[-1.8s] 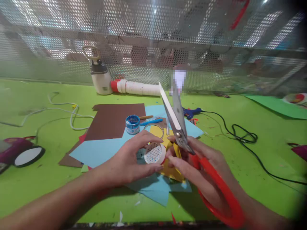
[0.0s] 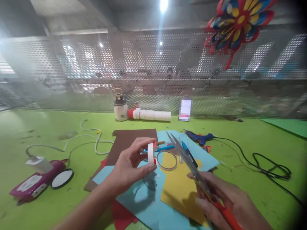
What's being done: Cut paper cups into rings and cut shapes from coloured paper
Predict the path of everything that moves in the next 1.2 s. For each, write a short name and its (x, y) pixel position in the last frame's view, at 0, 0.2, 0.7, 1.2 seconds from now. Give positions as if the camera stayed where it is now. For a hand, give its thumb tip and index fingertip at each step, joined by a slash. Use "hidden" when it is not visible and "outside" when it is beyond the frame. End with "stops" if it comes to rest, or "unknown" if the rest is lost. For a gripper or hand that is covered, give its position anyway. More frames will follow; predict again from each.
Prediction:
large red-handled scissors: (204, 187) (201, 186) (193, 186) (191, 186)
white and red paper cup base: (152, 154) (150, 151) (146, 149) (146, 149)
left hand: (157, 167)/(157, 143) (157, 163)/(153, 140) (153, 158)/(146, 136) (150, 158)/(147, 137)

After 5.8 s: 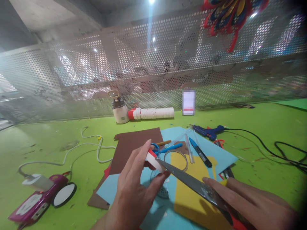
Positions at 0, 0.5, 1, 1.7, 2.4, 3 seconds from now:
large red-handled scissors: hidden hidden (223, 175) (224, 185) (221, 179) (207, 163)
white and red paper cup base: (155, 161) (155, 161) (158, 162) (162, 165) (156, 161) (153, 158)
left hand: (161, 169)/(152, 142) (157, 168)/(152, 142) (164, 171)/(155, 148) (166, 175)/(164, 148) (163, 170)/(157, 144) (145, 157)/(148, 136)

